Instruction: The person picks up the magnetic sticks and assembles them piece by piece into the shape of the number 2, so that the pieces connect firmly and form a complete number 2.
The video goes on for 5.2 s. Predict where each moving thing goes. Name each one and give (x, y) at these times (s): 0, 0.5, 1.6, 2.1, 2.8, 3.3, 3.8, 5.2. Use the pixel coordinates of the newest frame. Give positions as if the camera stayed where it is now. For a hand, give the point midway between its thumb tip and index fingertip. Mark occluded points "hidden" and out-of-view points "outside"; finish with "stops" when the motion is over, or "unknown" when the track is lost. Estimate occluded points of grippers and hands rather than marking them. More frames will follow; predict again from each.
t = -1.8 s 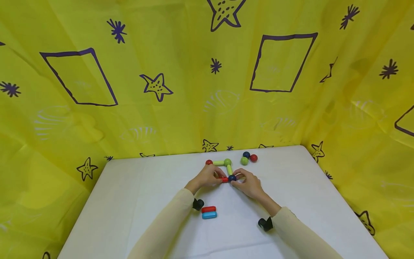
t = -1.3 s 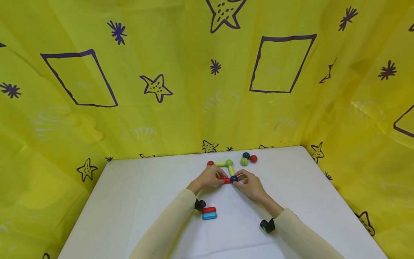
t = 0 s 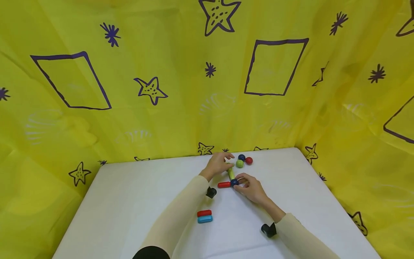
magnetic stick and ball assembly: (231, 175) (233, 176) (232, 175) (231, 174) (230, 173) (228, 171) (225, 169) (224, 163)
red magnetic stick: (224, 185) (224, 185) (224, 185) (224, 185) (224, 185) (221, 181) (219, 179) (217, 174)
green magnetic ball: (239, 164) (240, 163) (236, 161) (224, 163) (207, 179) (206, 181) (209, 179) (208, 174)
left hand: (237, 162) (244, 162) (240, 162) (228, 163) (211, 180) (211, 181) (213, 179) (211, 173)
right hand: (238, 183) (238, 183) (238, 184) (238, 184) (237, 182) (235, 180) (232, 177) (227, 174)

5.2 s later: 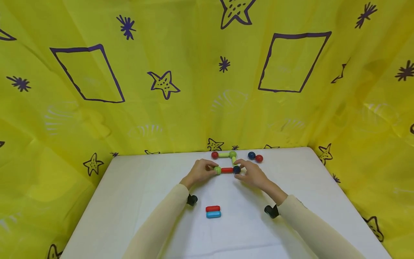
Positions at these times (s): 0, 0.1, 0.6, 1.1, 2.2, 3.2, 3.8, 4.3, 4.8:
red magnetic stick: (213, 209) (213, 209) (213, 209) (212, 208) (216, 199) (226, 184) (222, 178) stops
right hand: (237, 171) (235, 173) (221, 197) (214, 207) (219, 200) (227, 182) (225, 176) stops

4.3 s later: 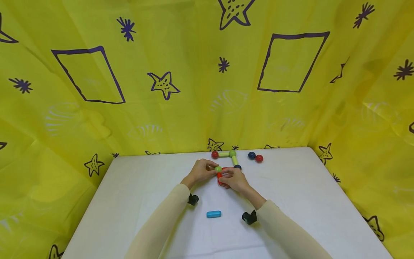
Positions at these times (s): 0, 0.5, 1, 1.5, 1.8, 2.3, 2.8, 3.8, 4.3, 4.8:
red magnetic ball: (259, 158) (259, 158) (259, 158) (259, 158) (259, 158) (259, 158) (259, 158) (254, 163) (245, 171) (232, 180)
right hand: (223, 177) (222, 178) (225, 177) (243, 160) (254, 153) (260, 156) (261, 158) (255, 163) (247, 173) (233, 182)

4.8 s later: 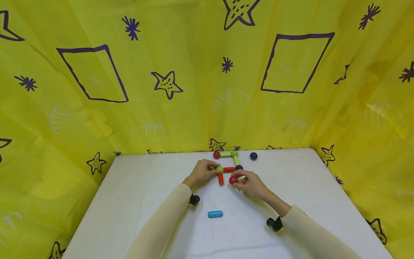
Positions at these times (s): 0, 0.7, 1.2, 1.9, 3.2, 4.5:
red magnetic ball: (234, 181) (224, 188) stops
light blue magnetic stick: (215, 214) (215, 214) (215, 214) (215, 214) (215, 214) (238, 189)
right hand: (235, 182) (226, 189) (224, 189) (226, 191) (215, 217) (239, 191)

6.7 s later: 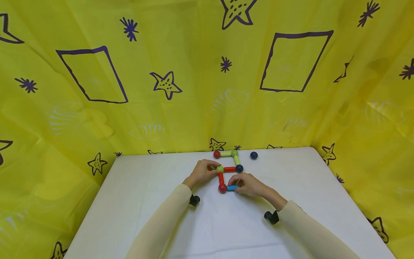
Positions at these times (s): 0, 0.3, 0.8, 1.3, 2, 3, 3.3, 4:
dark blue magnetic ball: (254, 155) (254, 155) (254, 155) (254, 155) (254, 155) (254, 157) (255, 162) (252, 173)
right hand: (234, 189) (238, 184) (249, 172) (254, 158) (256, 155) (257, 157) (257, 162) (255, 174)

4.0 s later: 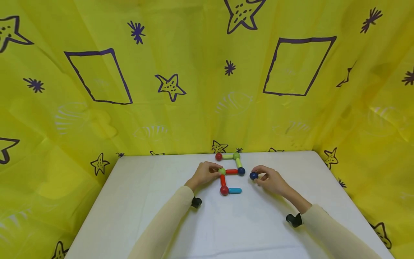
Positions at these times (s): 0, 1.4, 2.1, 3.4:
dark blue magnetic ball: (254, 176) (248, 187) stops
left hand: (225, 172) (226, 170) (240, 185) (242, 190)
right hand: (257, 177) (251, 188) stops

